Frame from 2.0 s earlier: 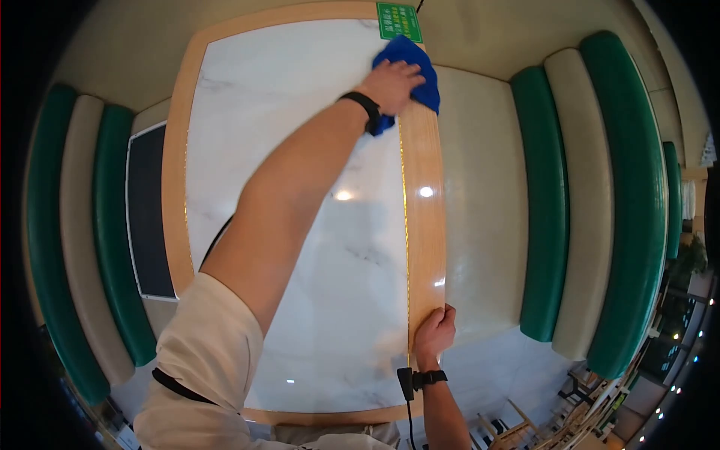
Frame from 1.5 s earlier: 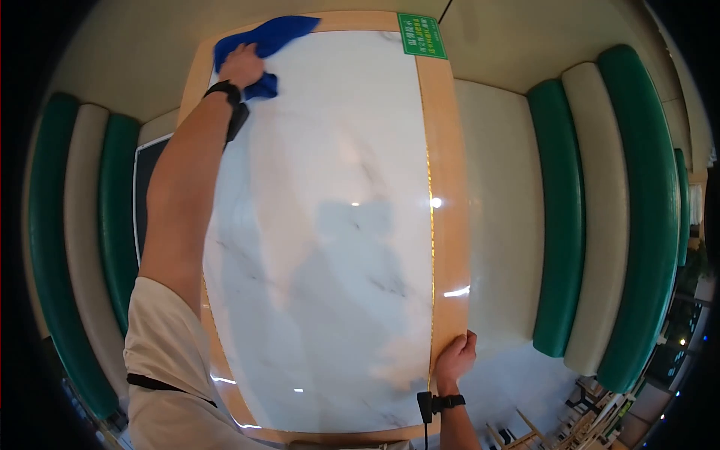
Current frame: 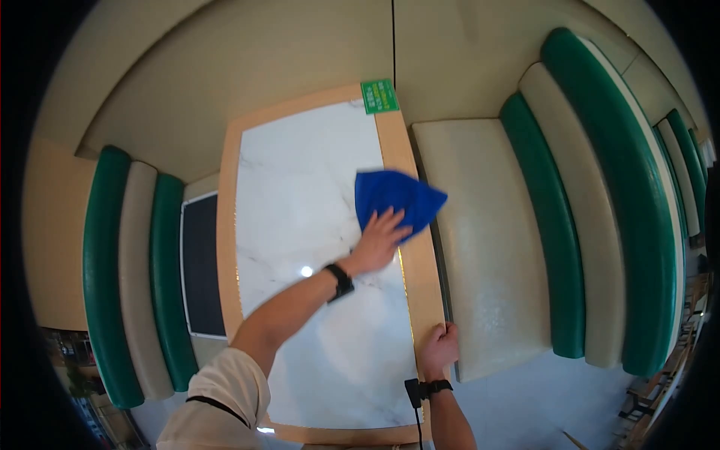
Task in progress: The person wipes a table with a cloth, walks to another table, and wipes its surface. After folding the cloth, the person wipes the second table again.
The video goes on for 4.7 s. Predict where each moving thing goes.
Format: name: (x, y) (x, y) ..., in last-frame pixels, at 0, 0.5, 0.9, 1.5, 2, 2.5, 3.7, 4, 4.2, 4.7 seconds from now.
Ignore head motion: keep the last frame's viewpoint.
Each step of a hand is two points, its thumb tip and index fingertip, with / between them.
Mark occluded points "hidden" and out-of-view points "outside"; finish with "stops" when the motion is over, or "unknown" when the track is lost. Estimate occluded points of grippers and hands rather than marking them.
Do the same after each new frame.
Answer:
blue cleaning cloth: (395, 202) (395, 390) (386, 418) (359, 442) outside outside outside outside outside outside
left hand: (393, 244)/(409, 228) (400, 433)/(414, 421) (369, 444)/(381, 437) outside outside outside outside outside outside outside
right hand: (444, 328)/(444, 327) (436, 375)/(445, 364) (426, 449)/(435, 438) outside outside outside outside outside outside outside

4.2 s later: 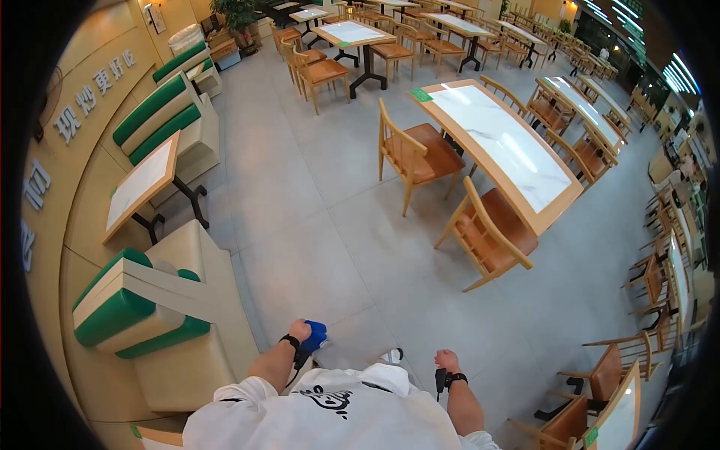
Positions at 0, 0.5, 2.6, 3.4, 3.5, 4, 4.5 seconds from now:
blue cleaning cloth: (314, 335) (368, 300) (299, 154) (292, 125) (297, 116) (312, 84) (339, 51)
left hand: (307, 326)/(307, 325) (358, 292)/(358, 292) (296, 150)/(298, 152) (284, 121)/(286, 125) (287, 113)/(290, 117) (303, 82)/(308, 81) (331, 49)/(334, 50)
right hand: (437, 352)/(435, 356) (462, 368)/(461, 370) (374, 147)/(376, 149) (360, 96)/(361, 99) (361, 93)/(362, 96) (389, 101)/(389, 104) (395, 73)/(395, 76)

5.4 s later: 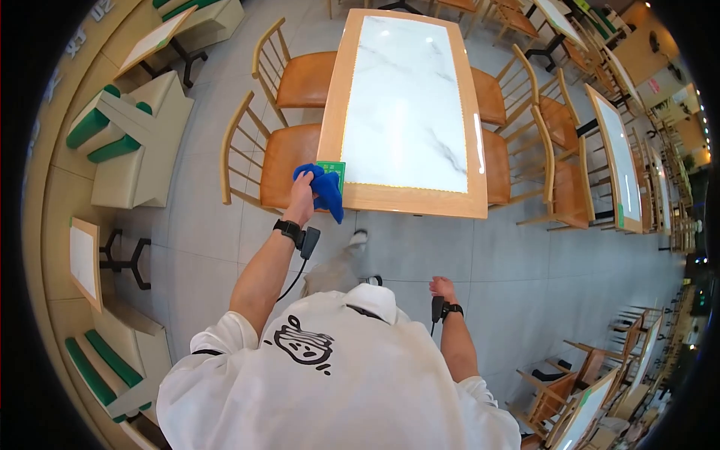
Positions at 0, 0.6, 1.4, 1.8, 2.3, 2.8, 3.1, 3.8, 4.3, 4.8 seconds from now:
blue cleaning cloth: (323, 188) (347, 162) (337, 161) (407, 156) (468, 170) (435, 153) (365, 145) (444, 131) (460, 119) (351, 92)
left hand: (310, 173)/(317, 170) (386, 176)/(381, 161) (363, 170)/(348, 160) (435, 178)/(434, 160) (480, 196)/(493, 189) (438, 175)/(445, 165) (379, 169)/(375, 153) (454, 155)/(460, 140) (452, 136)/(459, 131) (359, 108)/(354, 95)
right hand: (434, 276)/(432, 278) (479, 217)/(478, 221) (497, 201)/(495, 206) (483, 173)/(479, 179) (485, 175)/(479, 181) (479, 182)/(475, 186) (478, 181)/(475, 184) (480, 194)/(477, 199) (481, 195)/(478, 201) (483, 160)/(481, 170)

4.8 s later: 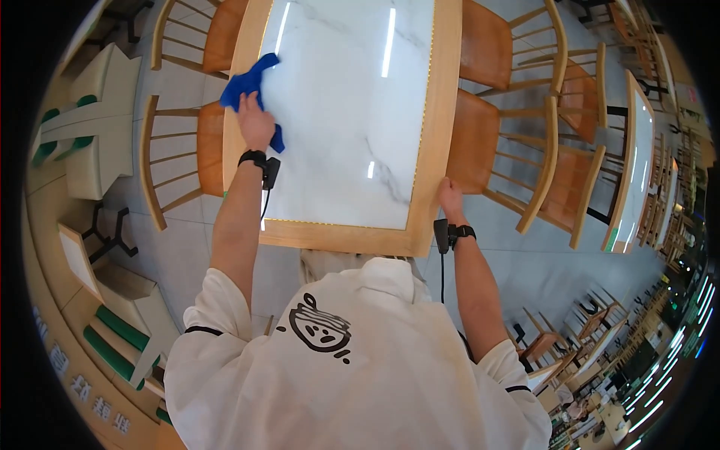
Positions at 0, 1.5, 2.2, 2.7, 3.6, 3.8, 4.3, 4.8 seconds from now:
blue cleaning cloth: (250, 90) (383, 43) (249, 27) (442, 47) outside (258, 4) outside outside
left hand: (263, 111)/(256, 92) (361, 67)/(372, 54) (268, 45)/(262, 34) (438, 72)/(449, 62) (297, 1)/outside (274, 11)/(262, 6) (415, 15)/(422, 1) (426, 2)/outside
right hand: (445, 177)/(441, 183) (453, 152)/(444, 158) (454, 152)/(443, 157) (454, 154)/(447, 159) stops

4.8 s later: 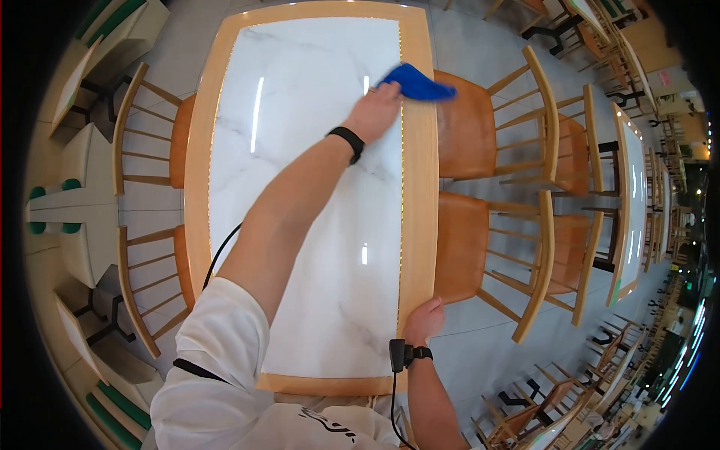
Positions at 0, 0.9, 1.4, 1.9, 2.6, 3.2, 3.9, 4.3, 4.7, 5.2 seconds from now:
blue cleaning cloth: (413, 84) (200, 79) (415, 83) (354, 10) (269, 13) (372, 112) (284, 328) (278, 349) (285, 366) (389, 405)
left hand: (389, 108)/(395, 96) (233, 78)/(231, 72) (426, 112)/(439, 108) (339, 28)/(338, 25) (297, 20)/(292, 19) (353, 153)/(371, 145) (314, 357)/(313, 352) (285, 372)/(283, 360) (304, 383)/(305, 378) (385, 419)/(393, 417)
right hand: (439, 298)/(429, 305) (438, 299)/(431, 298) (439, 298)/(430, 299) (439, 298)/(429, 299) (440, 298)/(429, 300) (437, 300)/(427, 305) (423, 300)/(424, 299) (425, 346)/(421, 340) (410, 379)/(415, 371) (402, 408)/(404, 393)

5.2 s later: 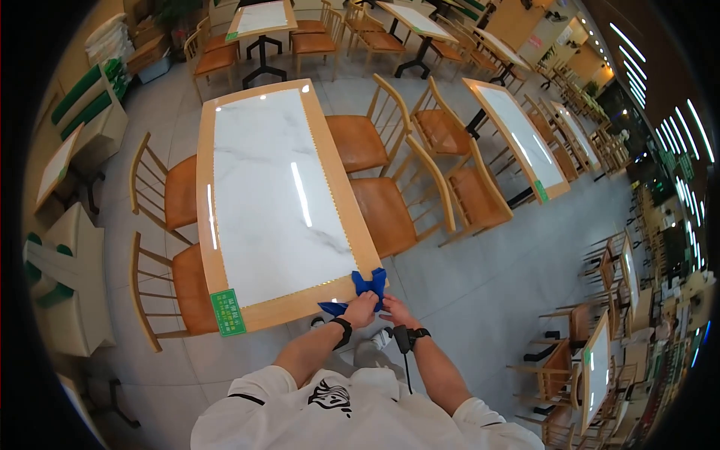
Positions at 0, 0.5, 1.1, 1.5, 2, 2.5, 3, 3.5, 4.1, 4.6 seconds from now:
blue cleaning cloth: (364, 289) (414, 322) (463, 295) (483, 260) (507, 247) (523, 235) (542, 225) (557, 211) (560, 195) (574, 198)
left hand: (371, 312)/(375, 303) (424, 314)/(419, 308) (470, 287)/(466, 286) (491, 265)/(488, 253) (509, 250)/(511, 239) (517, 240)/(517, 230) (533, 230)/(532, 221) (552, 212)/(552, 208) (551, 194)/(550, 190) (571, 204)/(567, 199)
right hand: (381, 300)/(379, 294) (421, 313)/(415, 317) (467, 295)/(460, 297) (488, 270)/(482, 271) (514, 254)/(511, 256) (529, 237)/(527, 239) (549, 219)/(548, 221) (563, 207)/(562, 210) (574, 194)/(572, 196) (581, 194)/(579, 195)

